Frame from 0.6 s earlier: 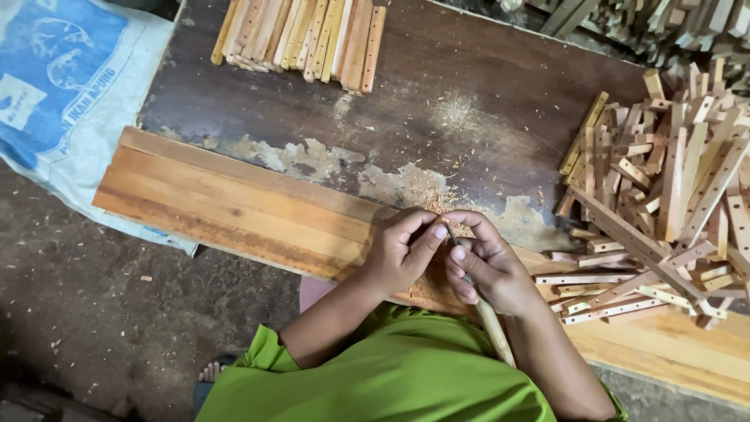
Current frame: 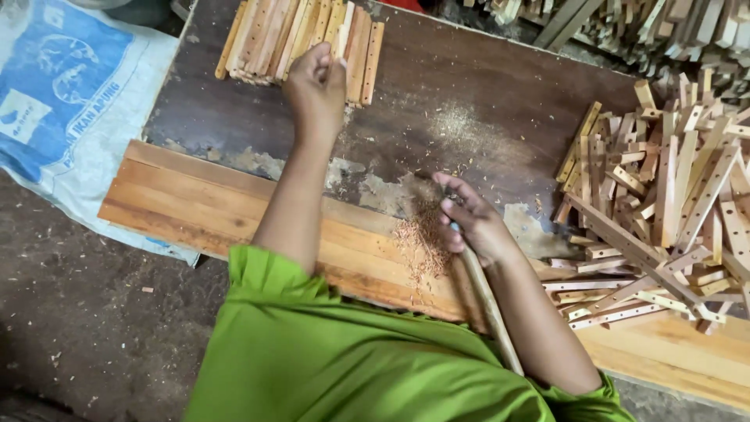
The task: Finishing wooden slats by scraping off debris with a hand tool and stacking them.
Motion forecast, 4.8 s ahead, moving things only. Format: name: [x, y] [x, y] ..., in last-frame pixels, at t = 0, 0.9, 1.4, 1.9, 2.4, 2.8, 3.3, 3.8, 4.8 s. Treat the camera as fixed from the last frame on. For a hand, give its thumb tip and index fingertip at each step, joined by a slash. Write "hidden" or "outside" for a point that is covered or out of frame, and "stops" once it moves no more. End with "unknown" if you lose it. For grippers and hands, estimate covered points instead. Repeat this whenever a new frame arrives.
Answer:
long wooden-handled knife: [478, 279] [413, 185] [411, 186] [414, 184] [495, 227] [583, 329] [533, 333] [504, 332] [484, 235]
drilled wooden slat: hidden hidden hidden hidden hidden [622, 158] [447, 206] [457, 229] [427, 202]
left hand: [337, 66]/[326, 46] [350, 88]/[302, 75] [350, 86]/[302, 69] [352, 86]/[304, 64] [411, 112]/[411, 96] [612, 170]/[617, 152] [447, 215]/[450, 186] [447, 237]/[460, 215] [435, 171]/[429, 157]
right hand: [445, 205]/[435, 177] [386, 79]/[381, 69] [388, 77]/[385, 68] [387, 78]/[386, 67] [460, 97]/[453, 78] [592, 249]/[581, 208] [518, 253]/[505, 213] [474, 257]/[466, 223] [472, 143]/[490, 125]

